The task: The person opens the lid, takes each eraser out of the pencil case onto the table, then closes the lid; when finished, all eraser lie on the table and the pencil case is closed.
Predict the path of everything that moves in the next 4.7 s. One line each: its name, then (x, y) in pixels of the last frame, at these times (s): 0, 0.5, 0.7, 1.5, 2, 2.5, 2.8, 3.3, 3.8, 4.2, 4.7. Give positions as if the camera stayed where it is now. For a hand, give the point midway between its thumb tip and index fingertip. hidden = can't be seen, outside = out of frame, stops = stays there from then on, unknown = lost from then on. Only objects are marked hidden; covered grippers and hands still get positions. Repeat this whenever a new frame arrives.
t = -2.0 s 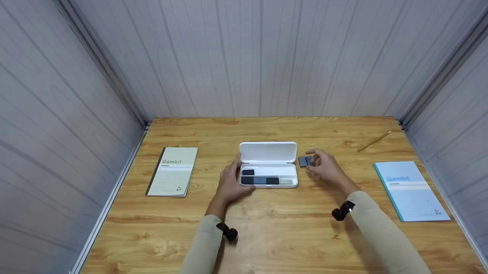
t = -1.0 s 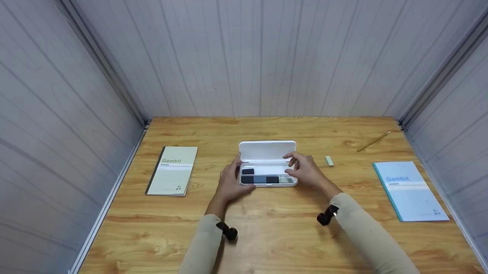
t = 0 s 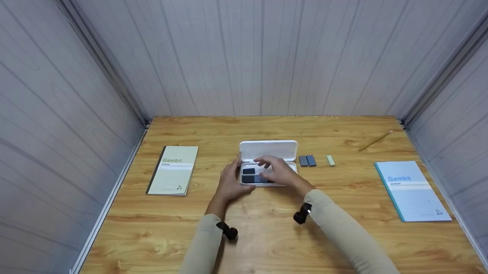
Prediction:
black eraser: (249, 171) (249, 171) (249, 171) (249, 171) (250, 171) (251, 170) (253, 168) (254, 164) (257, 165) (262, 164) (270, 164)
right hand: (255, 166) (249, 167) (247, 169) (246, 170) (245, 170) (247, 170) (249, 168) (250, 164) (256, 165) (259, 164) (268, 163)

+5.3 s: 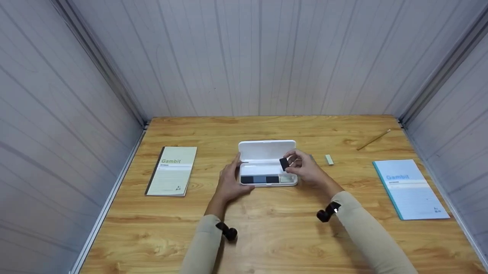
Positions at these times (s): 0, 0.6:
black eraser: (284, 164) (303, 159)
right hand: (283, 163) (300, 158)

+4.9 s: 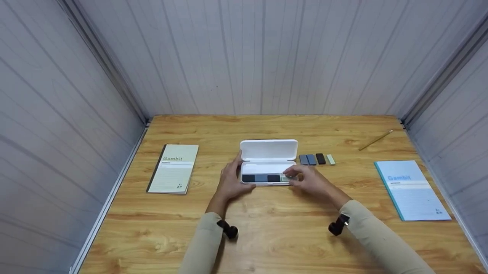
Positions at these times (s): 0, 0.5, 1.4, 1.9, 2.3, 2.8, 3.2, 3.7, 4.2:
pale green eraser: (286, 179) (287, 179) (287, 179) (289, 180) (291, 179) (293, 176) (294, 175) (299, 173) (307, 170)
right hand: (284, 177) (283, 179) (282, 180) (283, 183) (285, 180) (290, 175) (291, 173) (296, 169) (306, 168)

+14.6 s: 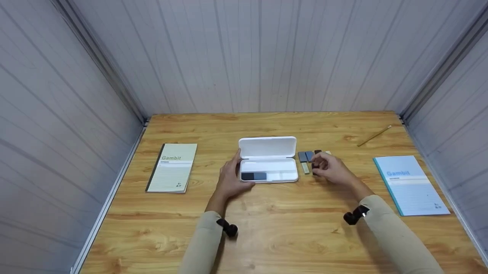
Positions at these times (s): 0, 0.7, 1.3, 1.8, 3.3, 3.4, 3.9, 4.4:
right hand: (309, 165) (284, 167) (265, 173) (260, 176) (255, 178) (254, 178) (255, 179) (259, 172)

